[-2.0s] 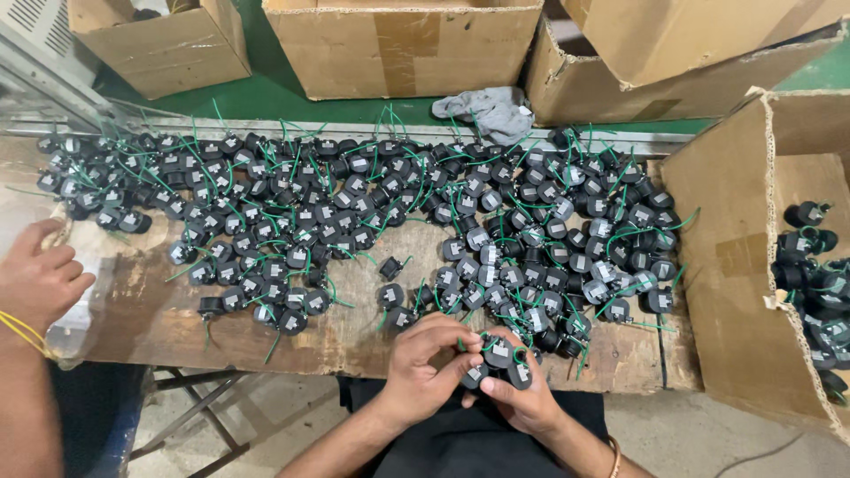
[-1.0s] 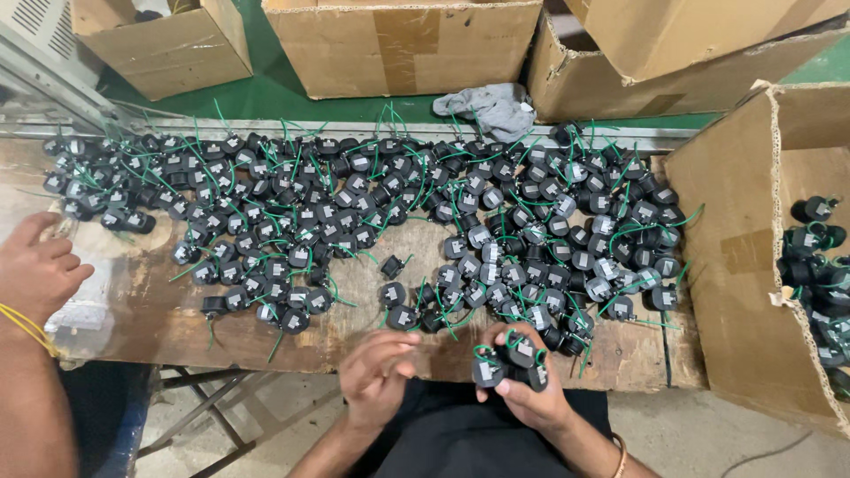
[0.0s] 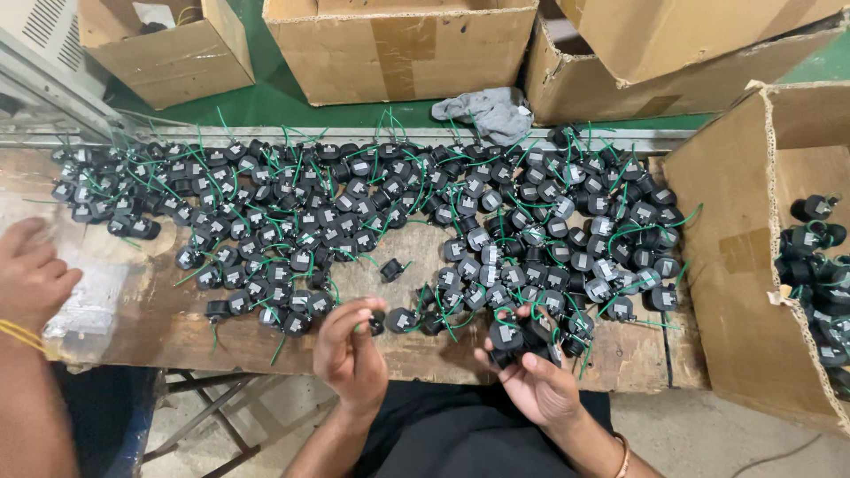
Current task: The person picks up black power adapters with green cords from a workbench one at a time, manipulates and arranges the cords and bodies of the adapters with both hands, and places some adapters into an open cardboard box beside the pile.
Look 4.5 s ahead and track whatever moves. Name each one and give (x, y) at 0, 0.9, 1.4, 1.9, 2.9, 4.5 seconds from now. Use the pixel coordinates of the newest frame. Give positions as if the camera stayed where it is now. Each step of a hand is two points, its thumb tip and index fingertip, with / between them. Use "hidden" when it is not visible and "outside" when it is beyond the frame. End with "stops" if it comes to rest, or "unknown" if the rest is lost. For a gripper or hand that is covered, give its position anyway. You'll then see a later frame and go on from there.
bunch of black adapters with green cords: (523, 344) (508, 354) (506, 355) (520, 344) (512, 347) hidden
black adapter with green cord: (376, 323) (473, 369) (473, 370) (502, 357) (484, 364) hidden
black adapter with green cord: (400, 320) (400, 320) (400, 320) (399, 317) (406, 342) hidden
left hand: (368, 315)/(370, 309) (480, 364)/(457, 353) (473, 359)/(455, 346) (426, 318)/(410, 314) (421, 349)/(410, 343) (433, 323)/(436, 318)
right hand: (526, 360)/(523, 311) (490, 377)/(503, 332) (483, 379)/(497, 335) (521, 359)/(520, 313) (509, 372)/(514, 299) (849, 373)/outside

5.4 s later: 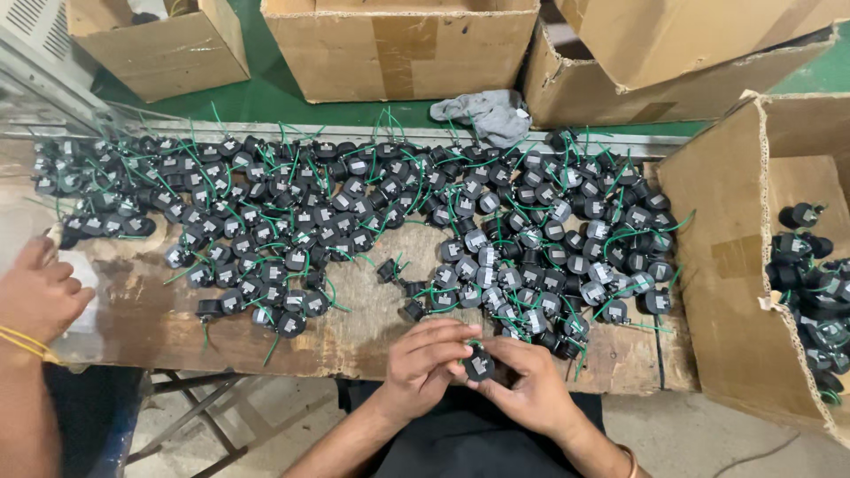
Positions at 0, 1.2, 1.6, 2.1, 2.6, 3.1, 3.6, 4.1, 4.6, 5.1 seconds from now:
black adapter with green cord: (479, 365) (469, 380) hidden hidden hidden hidden hidden hidden hidden hidden
black adapter with green cord: (413, 309) (468, 357) (474, 369) (482, 370) (485, 366) (475, 371) (512, 386) (495, 383) (488, 386) (513, 385)
black adapter with green cord: (414, 288) (414, 288) (414, 288) (414, 288) (417, 283) (453, 334) (485, 378) (471, 360) hidden hidden
black adapter with green cord: hidden hidden hidden hidden hidden (415, 312) (426, 342) (438, 375) (463, 369) (483, 381)
left hand: (470, 364)/(465, 350) (460, 328)/(460, 321) (466, 368)/(454, 354) (425, 314)/(410, 301) (423, 306)/(425, 297) (464, 372)/(458, 356) (443, 337)/(431, 318) (434, 346)/(435, 338) (463, 371)/(444, 358) (420, 304)/(420, 283)
right hand: (479, 383)/(479, 350) (461, 388)/(461, 330) (466, 391)/(468, 354) (469, 387)/(470, 355) (465, 380)/(456, 350) (461, 393)/(465, 358) (467, 401)/(490, 381) (466, 405)/(455, 347) (451, 399)/(460, 359) (488, 407)/(466, 371)

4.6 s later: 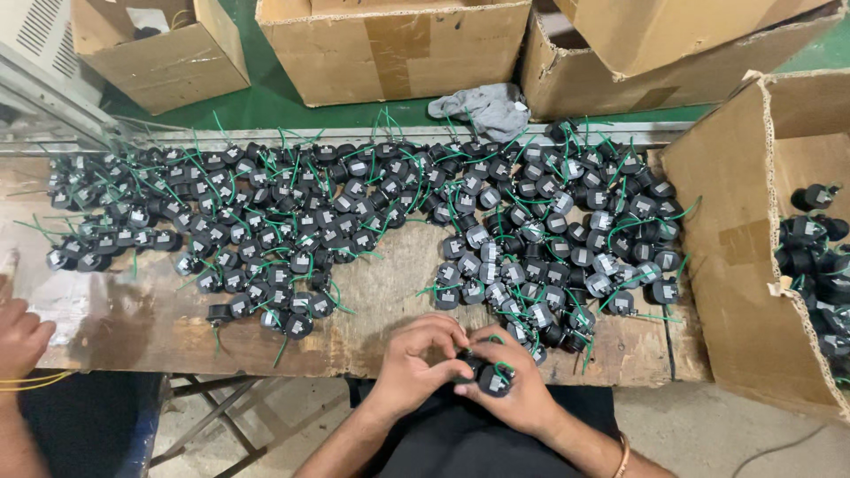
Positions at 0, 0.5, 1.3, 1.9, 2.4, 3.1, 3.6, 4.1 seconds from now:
black adapter with green cord: (495, 381) (520, 379) (524, 368) (519, 381) (763, 405) hidden hidden hidden
black adapter with green cord: (469, 365) (489, 376) (501, 347) (494, 363) (767, 377) hidden hidden hidden
black adapter with green cord: (446, 297) (446, 297) (474, 366) (466, 376) (714, 336) hidden hidden hidden
black adapter with green cord: (448, 274) (448, 274) (448, 274) (448, 274) (448, 274) (448, 274) (452, 360) (475, 376)
left hand: (469, 367)/(450, 354) (425, 302)/(424, 281) (463, 352)/(462, 342) (443, 353)/(425, 339) (422, 309)/(413, 300) (429, 288)/(423, 263) (445, 324)/(446, 318) (484, 363)/(458, 351)
right hand: (459, 395)/(467, 355) (495, 402)/(473, 367) (492, 375)/(495, 325) (476, 391)/(478, 353) (698, 363)/(757, 345) (777, 345)/(816, 332) (475, 390)/(478, 328) (468, 386)/(473, 364)

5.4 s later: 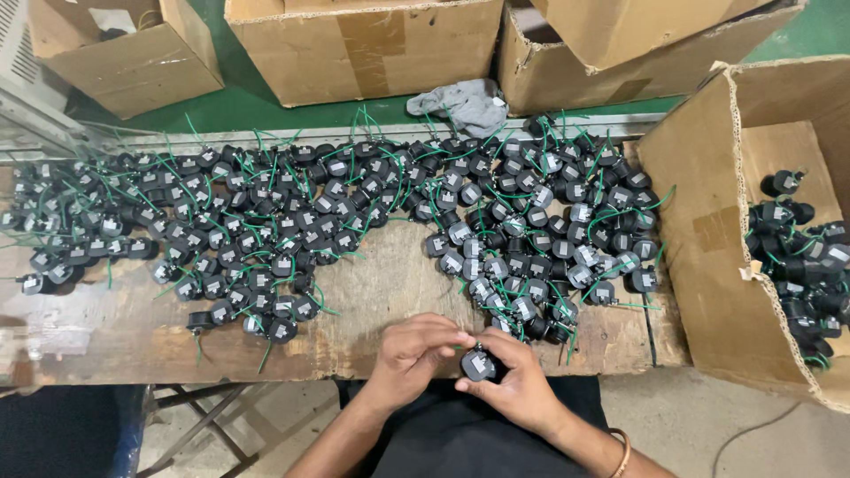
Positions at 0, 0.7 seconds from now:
left hand: (453, 350)/(463, 331) (452, 299)/(464, 279)
right hand: (457, 388)/(466, 348) (456, 392)/(456, 363)

